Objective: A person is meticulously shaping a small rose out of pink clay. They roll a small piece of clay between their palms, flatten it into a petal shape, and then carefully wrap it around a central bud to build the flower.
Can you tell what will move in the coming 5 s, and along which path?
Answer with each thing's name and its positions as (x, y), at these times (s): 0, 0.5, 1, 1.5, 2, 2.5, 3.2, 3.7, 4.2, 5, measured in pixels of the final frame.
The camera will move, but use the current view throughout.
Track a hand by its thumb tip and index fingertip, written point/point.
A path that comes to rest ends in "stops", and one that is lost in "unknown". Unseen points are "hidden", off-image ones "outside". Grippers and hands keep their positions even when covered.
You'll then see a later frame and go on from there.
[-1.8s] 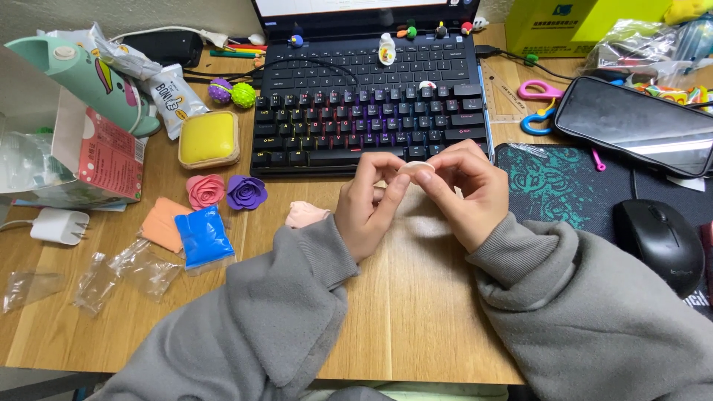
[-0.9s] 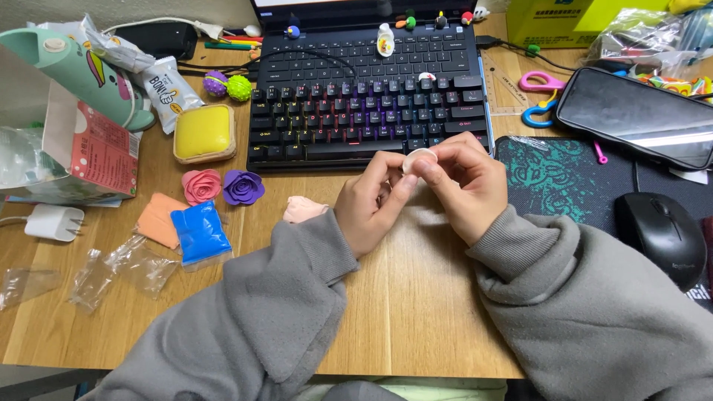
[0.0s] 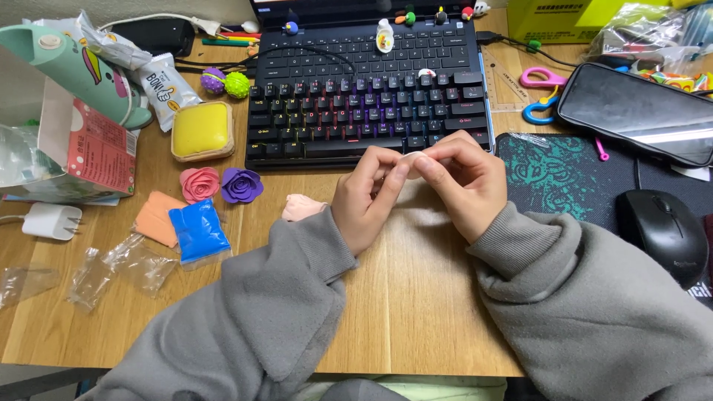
left hand: (403, 166)/(408, 167) (403, 170)/(404, 162) (399, 170)/(402, 162) (410, 170)/(413, 178) (412, 182)/(416, 172) (415, 187)/(415, 169) (415, 181)/(415, 170) (409, 170)/(413, 177) stops

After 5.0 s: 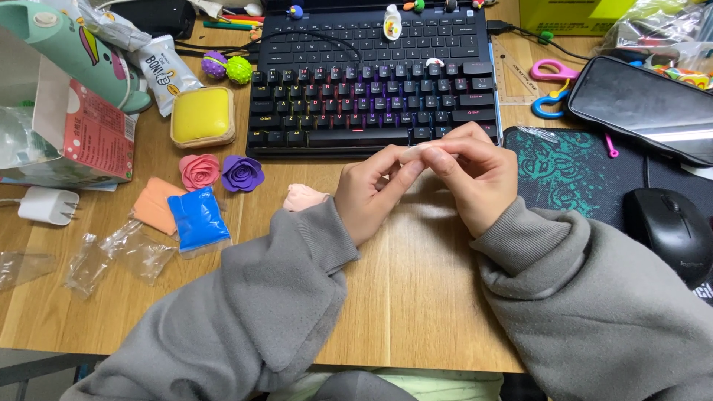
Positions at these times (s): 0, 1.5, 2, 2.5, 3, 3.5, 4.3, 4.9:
flat pale pink clay petal: (419, 150) (422, 159) (421, 160) (425, 161) (423, 159) (419, 159) (420, 167) (425, 163)
left hand: (419, 162)/(427, 163) (419, 167)/(422, 167) (419, 169)/(421, 168) (414, 159)/(423, 170) (422, 174)/(425, 177) (414, 167)/(416, 177) (425, 176)/(424, 177) (418, 169)/(421, 167)

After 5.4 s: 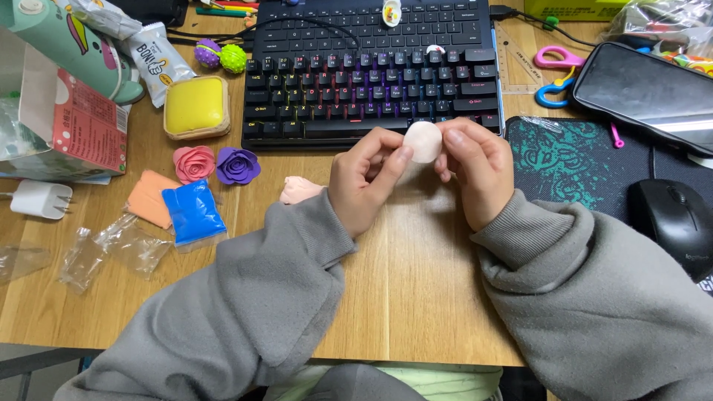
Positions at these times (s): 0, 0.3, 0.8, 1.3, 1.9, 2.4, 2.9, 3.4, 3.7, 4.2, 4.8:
flat pale pink clay petal: (422, 141) (418, 142) (422, 151) (420, 152) (421, 150) (419, 147) (424, 147) (423, 153) (421, 151) (413, 158) (421, 154)
left hand: (405, 150)/(413, 154) (401, 151)/(409, 151) (409, 155)/(414, 158) (415, 163)/(415, 159) (414, 154)/(418, 162) (419, 157)/(422, 161) (409, 153)/(412, 154) (420, 167)/(418, 160) (417, 158)/(420, 158) stops
right hand: (449, 134)/(425, 138) (433, 142)/(425, 149) (423, 147)/(412, 136) (427, 142)/(419, 140) (452, 132)/(419, 133) (434, 141)/(428, 144) (439, 138)/(428, 137) (424, 144)/(417, 143) stops

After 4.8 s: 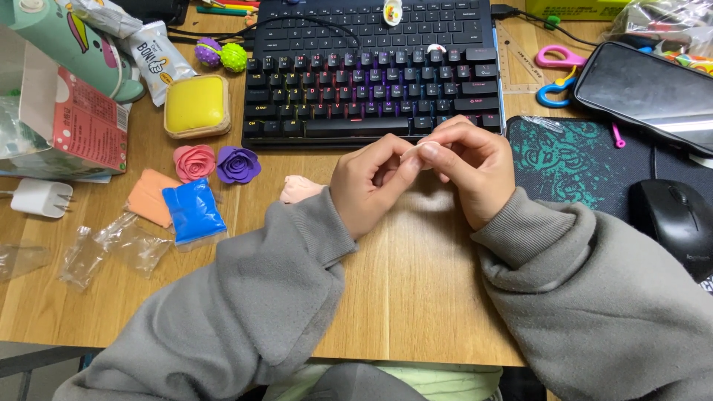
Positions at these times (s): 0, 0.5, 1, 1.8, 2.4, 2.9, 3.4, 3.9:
flat pale pink clay petal: (421, 153) (422, 149) (413, 157) (421, 142) (429, 135) (426, 131) (427, 132) (433, 130)
pale pink clay rose bud: hidden hidden hidden hidden (364, 178) (377, 174) (377, 154) (400, 205)
left hand: (418, 159)/(420, 163) (417, 157)/(420, 159) (421, 165)/(419, 165) (386, 146)/(394, 142) (362, 188)/(375, 159) (369, 184)/(378, 166) (366, 169)/(383, 143) (368, 172)/(373, 160)
right hand: (424, 147)/(420, 141) (435, 137)/(423, 133) (422, 146)/(417, 145) (428, 141)/(420, 146) (436, 132)/(427, 132) (426, 137)/(426, 126) (427, 136)/(420, 130) (434, 129)/(427, 129)

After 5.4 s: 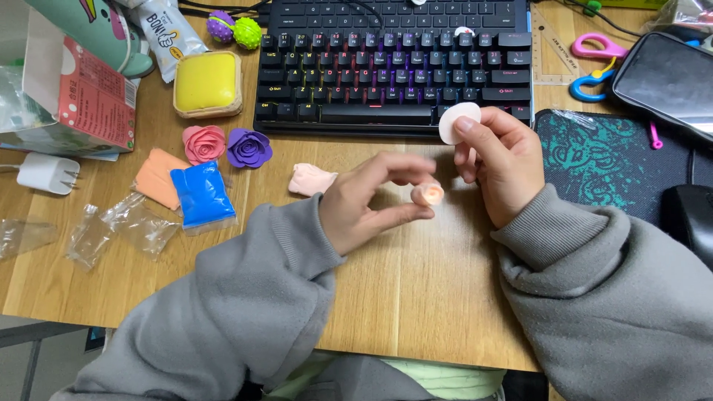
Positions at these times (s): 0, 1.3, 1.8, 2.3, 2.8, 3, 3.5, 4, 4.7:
flat pale pink clay petal: (459, 123) (456, 128) (457, 130) (455, 133) (453, 135) (453, 135) (450, 136) (446, 140) (439, 153)
pale pink clay rose bud: (427, 195) (394, 148) (391, 146) (398, 152) (384, 147) (384, 137) (384, 144) (393, 140) (390, 141)
left hand: (434, 216)/(433, 166) (393, 154)/(415, 145) (386, 144)/(402, 143) (391, 146)/(406, 130) (369, 129)/(392, 136) (369, 127)/(393, 129) (375, 134)/(397, 139) (382, 137)/(395, 132) (377, 130)/(403, 128)
right hand: (463, 117)/(452, 119) (455, 128)/(449, 128) (458, 128)/(451, 130) (457, 130)/(449, 132) (456, 134)/(446, 134) (455, 133)/(445, 133) (453, 139)/(444, 137) (442, 147)/(439, 136) (442, 154)/(440, 152)

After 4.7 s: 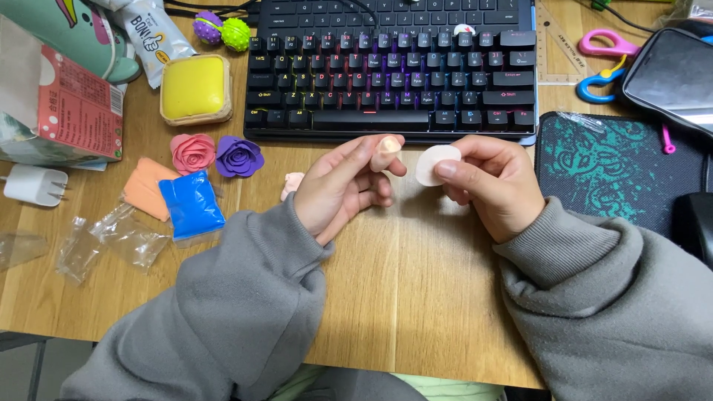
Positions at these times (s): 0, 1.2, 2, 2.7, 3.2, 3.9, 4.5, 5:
flat pale pink clay petal: (438, 165) (428, 173) (428, 179) (431, 176) (433, 176) (445, 175) (414, 199) (417, 200)
pale pink clay rose bud: (385, 153) (394, 154) (402, 159) (391, 149) (386, 148) (398, 157) (386, 145) (383, 144)
left hand: (371, 141)/(400, 137) (395, 174)/(396, 142) (401, 174)/(404, 145) (374, 147)/(399, 132) (384, 153)/(408, 138) (388, 158)/(416, 136) (375, 146)/(400, 136) (375, 146)/(401, 134)
right hand: (441, 166)/(439, 163) (424, 183)/(426, 167) (425, 185)/(426, 170) (432, 182)/(432, 168) (430, 182)/(430, 166) (450, 181)/(442, 172) (410, 205)/(415, 204) (412, 206)/(419, 203)

